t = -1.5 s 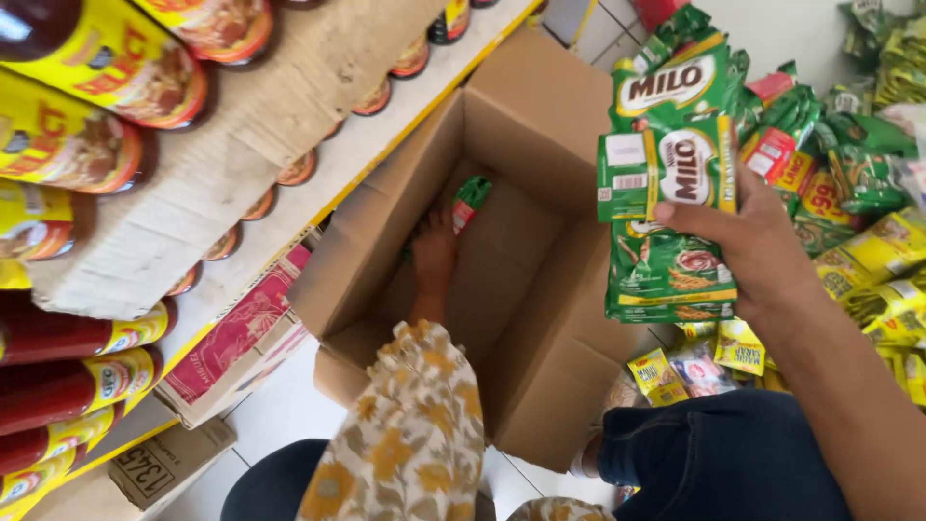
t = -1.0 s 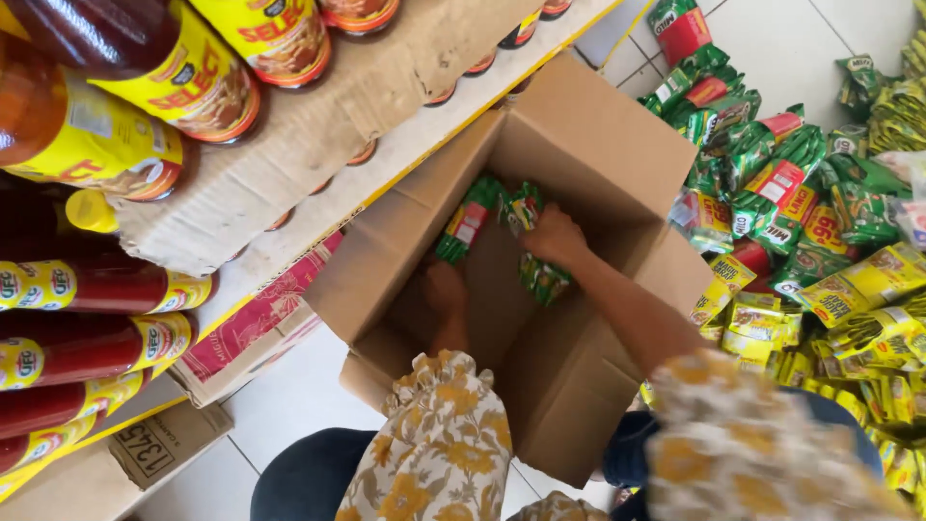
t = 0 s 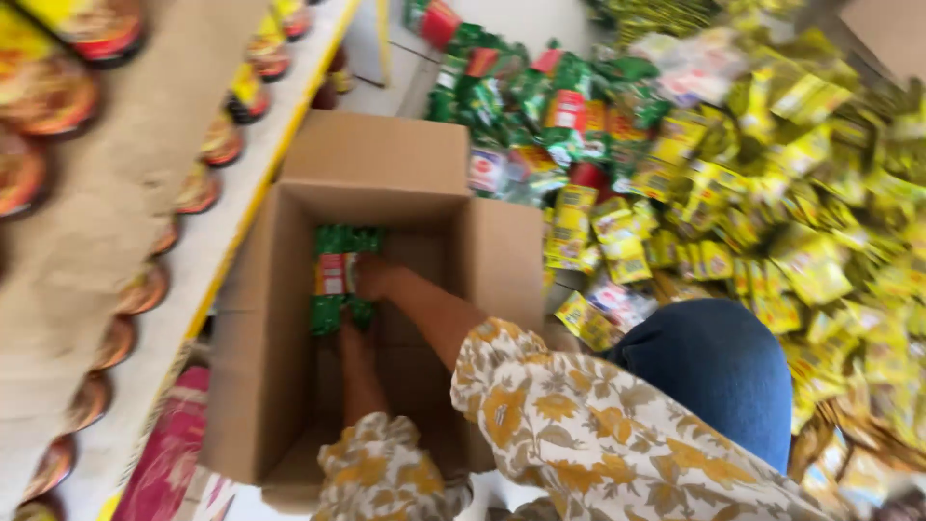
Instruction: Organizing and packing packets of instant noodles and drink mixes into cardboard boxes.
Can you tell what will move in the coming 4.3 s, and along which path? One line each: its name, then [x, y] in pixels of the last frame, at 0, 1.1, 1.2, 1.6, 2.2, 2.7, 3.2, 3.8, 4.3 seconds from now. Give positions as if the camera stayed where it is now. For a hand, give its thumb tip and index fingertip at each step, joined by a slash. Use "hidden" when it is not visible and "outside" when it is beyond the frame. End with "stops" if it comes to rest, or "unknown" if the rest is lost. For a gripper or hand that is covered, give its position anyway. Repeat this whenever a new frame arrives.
green Milo sachet bundle with red band: [567, 109] [568, 53] [569, 53] [567, 153] [547, 190] [559, 196] [587, 187] [389, 388] [402, 347]
green Milo bundle with yellow price band: hidden [578, 10] [578, 10] [578, 10] [537, 62] [610, 42] [759, 109] [508, 267] [519, 298]
left hand: [342, 300]/[350, 291] [570, 153]/[559, 169] [570, 149]/[559, 156] [534, 140]/[543, 150] [529, 178]/[534, 177] [544, 183]/[543, 179] [569, 175]/[551, 152] [383, 341]/[373, 302] [407, 328]/[392, 318]
right hand: [362, 294]/[360, 274] [535, 123]/[576, 59] [540, 127]/[576, 68] [582, 199]/[591, 164] [531, 69]/[540, 89] [605, 80]/[594, 69] [734, 192]/[695, 125] [526, 286]/[493, 244] [528, 295]/[514, 271]

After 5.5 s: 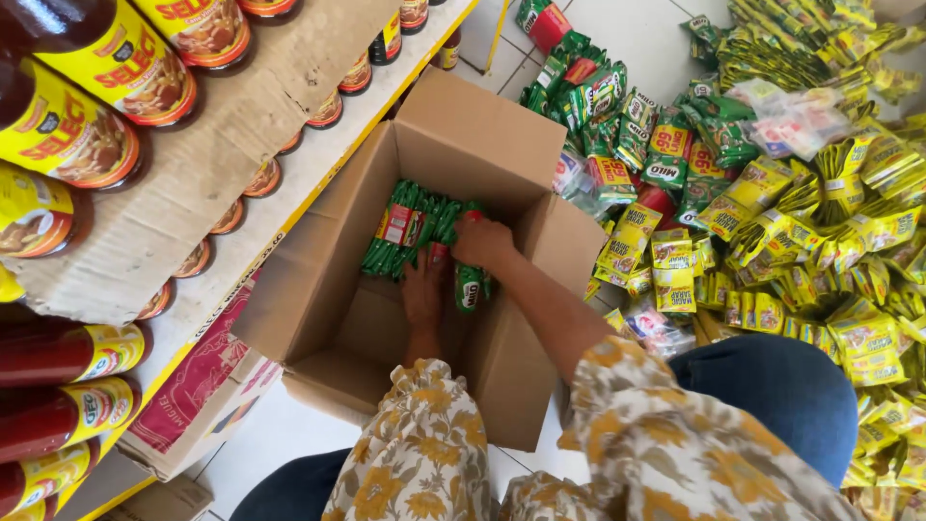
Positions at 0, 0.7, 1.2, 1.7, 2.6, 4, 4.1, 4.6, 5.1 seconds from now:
open brown cardboard box: [422, 263] [422, 263] [422, 263] [391, 213] [370, 224] [390, 242] stops
green Milo sachet bundle with red band: [441, 246] [443, 243] [501, 223] stops
green Milo bundle with yellow price band: [472, 256] [472, 250] [460, 210] [470, 218] [493, 236] stops
green Milo bundle with yellow price band: [609, 175] [609, 175] [609, 175] [609, 175] [609, 175] [593, 178] [605, 188] [616, 224] [611, 231]
green Milo sachet bundle with green band: [596, 98] [596, 98] [596, 98] [596, 98] [596, 98] [596, 98] [596, 98] [596, 98] [578, 87]
left hand: [430, 274]/[441, 255] [433, 265]/[452, 259] [463, 185]/[458, 209] [481, 246]/[473, 237] [495, 286]/[496, 284] [567, 214]/[561, 216] [572, 227]/[565, 227] [587, 216]/[577, 216] [581, 224]/[572, 227]
right hand: [459, 247]/[461, 235] [460, 247]/[463, 241] [615, 268]/[624, 262] [905, 202]/[896, 223] [642, 272]/[636, 243] [699, 231]/[687, 226] [657, 208]/[645, 203] [595, 224]/[589, 217] [562, 97]/[547, 73]

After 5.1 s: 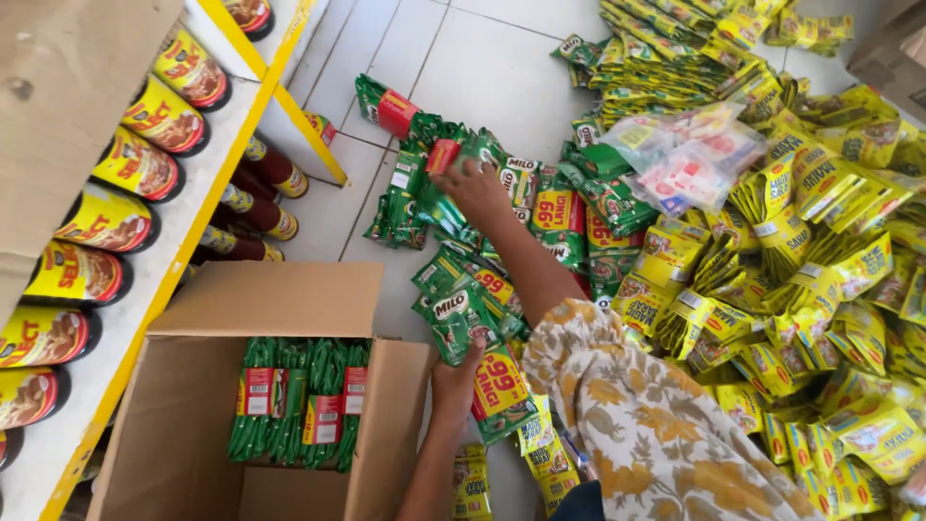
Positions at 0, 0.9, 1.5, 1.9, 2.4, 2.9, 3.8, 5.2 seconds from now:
green Milo bundle with yellow price band: [485, 369] [543, 450] [286, 462] [316, 456] [336, 436] [341, 441] [349, 465] [377, 483]
green Milo sachet bundle with green band: [463, 185] [644, 317] outside outside outside outside outside outside
left hand: [479, 341]/[479, 336] [550, 388]/[556, 369] [324, 423]/[293, 420] [335, 435]/[317, 419] [344, 444]/[329, 422] [356, 426]/[363, 405] [385, 442]/[388, 425] [375, 409]/[374, 411]
right hand: [460, 189]/[437, 169] [656, 258]/[650, 242] [518, 374]/[481, 339] [492, 424]/[485, 370] [452, 468]/[444, 406] [465, 446]/[458, 395] [473, 438]/[474, 385] [441, 417]/[440, 367]

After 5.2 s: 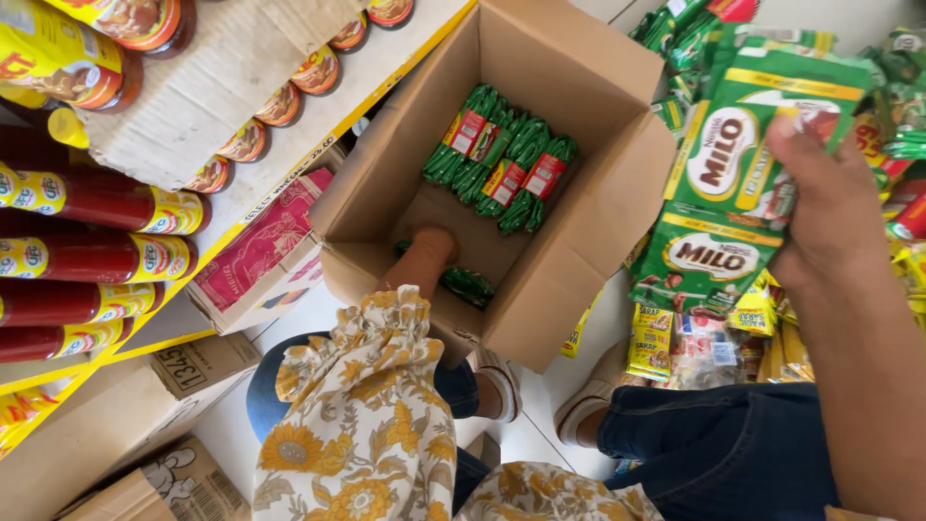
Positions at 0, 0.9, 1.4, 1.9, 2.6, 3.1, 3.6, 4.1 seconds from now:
green Milo bundle with yellow price band: [449, 276] [437, 336] stops
green Milo sachet bundle with green band: [752, 174] [509, 171] [437, 271] [398, 274] stops
green Milo bundle with yellow price band: hidden [823, 139] [823, 139] [823, 139] [823, 139] [823, 139] [914, 16] outside
green Milo bundle with yellow price band: hidden [867, 177] [867, 177] [867, 177] [867, 177] [867, 177] outside outside
left hand: [457, 217]/[450, 221] [476, 206]/[486, 144] [450, 269]/[454, 261] [454, 178]/[430, 179] [711, 141]/[697, 155] [676, 79]/[655, 76] [706, 62]/[662, 76] [673, 107]/[668, 99]
right hand: [779, 121]/[766, 88] [714, 152]/[672, 155] [761, 166]/[717, 170] outside [730, 83]/[744, 52] [768, 110]/[802, 126] [761, 115]/[761, 103] [882, 162]/[908, 110]

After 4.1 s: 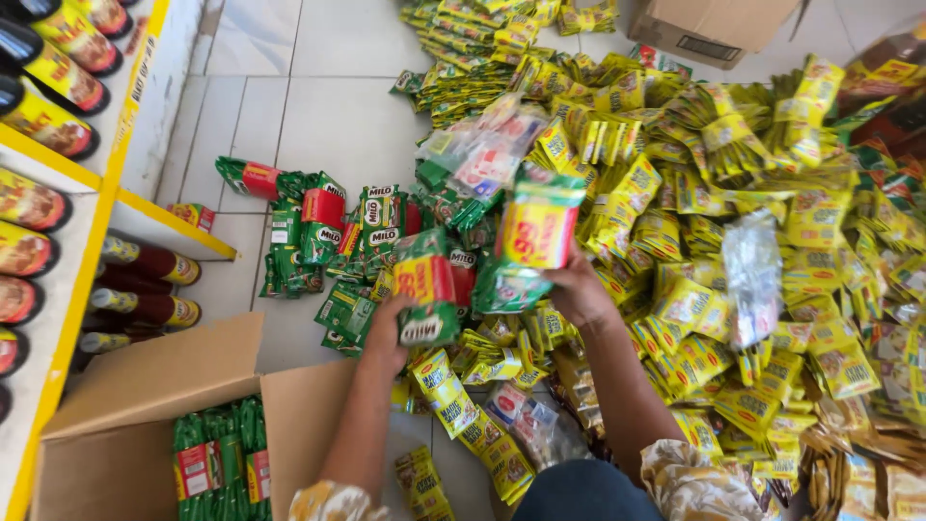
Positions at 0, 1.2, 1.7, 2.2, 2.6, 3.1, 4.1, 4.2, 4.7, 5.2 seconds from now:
green Milo bundle with yellow price band: [424, 287] outside outside [350, 491] [343, 486] [345, 479] [272, 494] stops
green Milo bundle with yellow price band: [531, 239] outside outside outside outside outside outside outside outside outside
left hand: [413, 301]/[415, 290] outside [301, 518]/[296, 494] [369, 468]/[370, 455] [324, 463]/[320, 464] [309, 473]/[307, 462] outside/[198, 498] outside/[242, 496] outside outside/[254, 520]
right hand: [536, 275]/[533, 226] [231, 488]/[240, 430] [302, 440]/[311, 392] [277, 460]/[294, 402] [294, 448]/[303, 399] [278, 446]/[285, 406] [262, 431]/[275, 419] [274, 412]/[288, 403] [490, 248]/[488, 246] [503, 252]/[514, 259]

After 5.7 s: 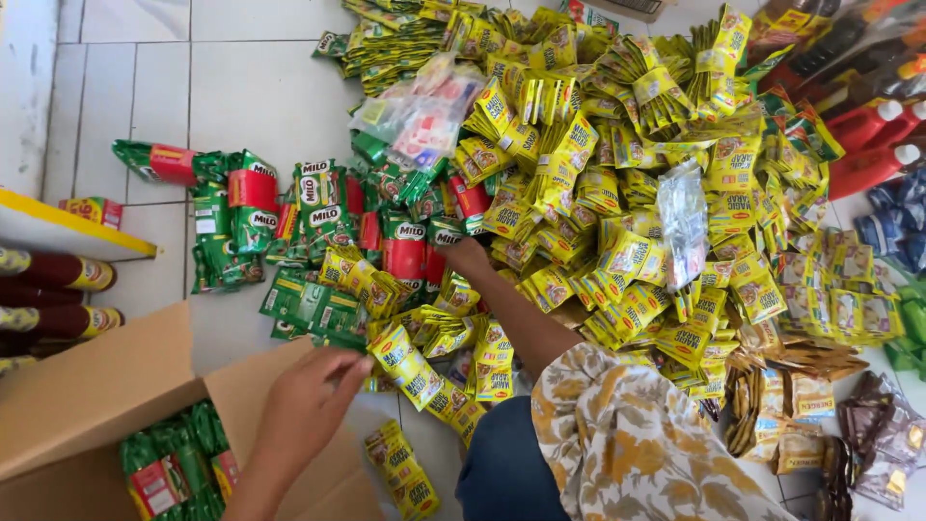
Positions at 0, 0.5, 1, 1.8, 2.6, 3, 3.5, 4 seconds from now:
green Milo sachet bundle with red band: [404, 256] [396, 260] [404, 256] [378, 286] outside outside outside outside
green Milo sachet bundle with red band: [441, 253] [434, 271] [443, 213] [462, 195] [367, 437] [344, 449] [230, 510] [339, 491]
left hand: [361, 367]/[354, 363] [409, 266]/[374, 245] [427, 290]/[393, 259] [381, 299]/[378, 289] outside/[298, 493] outside/[351, 494] outside/[350, 518] [298, 490]/[296, 484]
right hand: [434, 253]/[454, 256] [440, 278]/[445, 263] [467, 210]/[460, 192] [493, 167]/[464, 160] [351, 402]/[348, 371] [332, 406]/[335, 401] [241, 501]/[235, 449] [319, 502]/[312, 466]

